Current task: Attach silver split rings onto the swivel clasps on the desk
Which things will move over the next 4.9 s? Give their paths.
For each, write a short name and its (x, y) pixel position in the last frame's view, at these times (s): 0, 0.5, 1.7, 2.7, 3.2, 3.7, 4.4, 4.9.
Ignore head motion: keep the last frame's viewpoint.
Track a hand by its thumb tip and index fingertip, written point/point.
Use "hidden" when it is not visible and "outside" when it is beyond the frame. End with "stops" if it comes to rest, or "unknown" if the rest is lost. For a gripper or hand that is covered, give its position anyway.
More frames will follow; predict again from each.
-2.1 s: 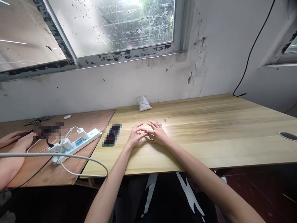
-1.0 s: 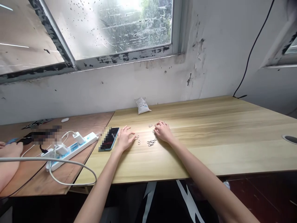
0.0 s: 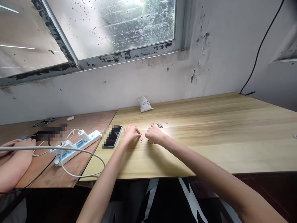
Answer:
silver swivel clasp: hidden (146, 139) (146, 132) stops
left hand: (140, 130)/(139, 128) (140, 131)/(139, 128) (147, 134)/(145, 134) (143, 133)/(143, 133) (145, 134)/(143, 135) (145, 134)/(143, 136) (144, 134)/(144, 134) (145, 133)/(145, 134)
right hand: (145, 141)/(145, 137) (143, 140)/(142, 137) (145, 130)/(144, 129) (146, 128)/(146, 126) (146, 130)/(147, 131) (147, 131)/(147, 131) (148, 132)/(148, 132) (150, 132)/(149, 132)

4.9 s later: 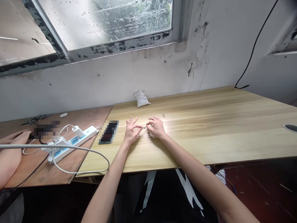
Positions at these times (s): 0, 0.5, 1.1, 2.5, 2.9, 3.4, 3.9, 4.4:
silver split ring: hidden hidden hidden hidden (141, 129) (145, 125) stops
silver swivel clasp: hidden hidden hidden hidden (151, 130) (148, 124) (146, 125) (146, 126)
left hand: (142, 128)/(143, 128) (143, 128)/(144, 127) (142, 128)/(143, 127) (139, 127)/(139, 127) (140, 126)/(139, 123) (145, 125)/(147, 127) (145, 126)/(147, 129) (146, 127)/(148, 130)
right hand: (147, 126)/(146, 126) (144, 128)/(140, 128) (143, 128)/(141, 129) (154, 132)/(155, 135) (149, 130)/(150, 129) (148, 123)/(148, 126) (145, 126)/(145, 127) (145, 127)/(145, 128)

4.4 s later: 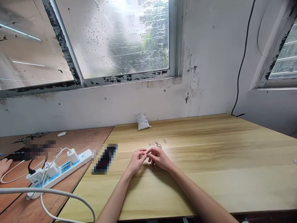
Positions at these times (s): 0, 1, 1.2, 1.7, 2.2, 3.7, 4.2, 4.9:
silver split ring: (147, 154) (147, 156) (147, 159) (146, 161) hidden (149, 154) stops
left hand: (148, 154)/(149, 157) (147, 156)/(147, 158) (146, 158)/(148, 158) (144, 162)/(146, 163) (149, 159)/(151, 162) (150, 154)/(151, 158) (150, 152)/(150, 149) (151, 154)/(152, 153)

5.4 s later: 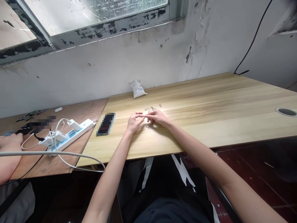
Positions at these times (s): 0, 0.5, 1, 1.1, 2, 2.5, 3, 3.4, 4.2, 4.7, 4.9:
right hand: (145, 116)/(144, 118) (145, 117)/(144, 118) (144, 117)/(144, 118) (144, 117)/(144, 118) (145, 118)/(144, 118) (144, 116)/(144, 118) (150, 115)/(144, 113) (149, 114)/(143, 108) (147, 113)/(144, 110) (147, 114)/(147, 116) (147, 116)/(147, 113)

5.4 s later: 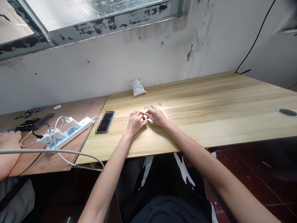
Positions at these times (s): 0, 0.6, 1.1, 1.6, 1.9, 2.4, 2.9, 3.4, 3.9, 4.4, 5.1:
silver split ring: (146, 121) (145, 120) (144, 118) (145, 118) (146, 118) (145, 119) (142, 120) (143, 119) (140, 116) stops
left hand: (145, 121)/(145, 121) (144, 120)/(145, 121) (144, 119)/(145, 121) (144, 119)/(146, 120) (145, 119)/(147, 120) (143, 118)/(144, 120) (140, 118)/(141, 116) (142, 118)/(143, 118) (139, 117)/(139, 118) (138, 114)/(139, 115) (141, 116)/(141, 117)
right hand: (146, 114)/(145, 115) (147, 118)/(148, 119) (147, 117)/(147, 119) (147, 117)/(147, 118) (146, 113)/(146, 110) (146, 119)/(148, 121) (145, 121)/(147, 123) (145, 120)/(147, 122) (145, 117)/(145, 120) (144, 115)/(145, 117) (145, 115)/(144, 117)

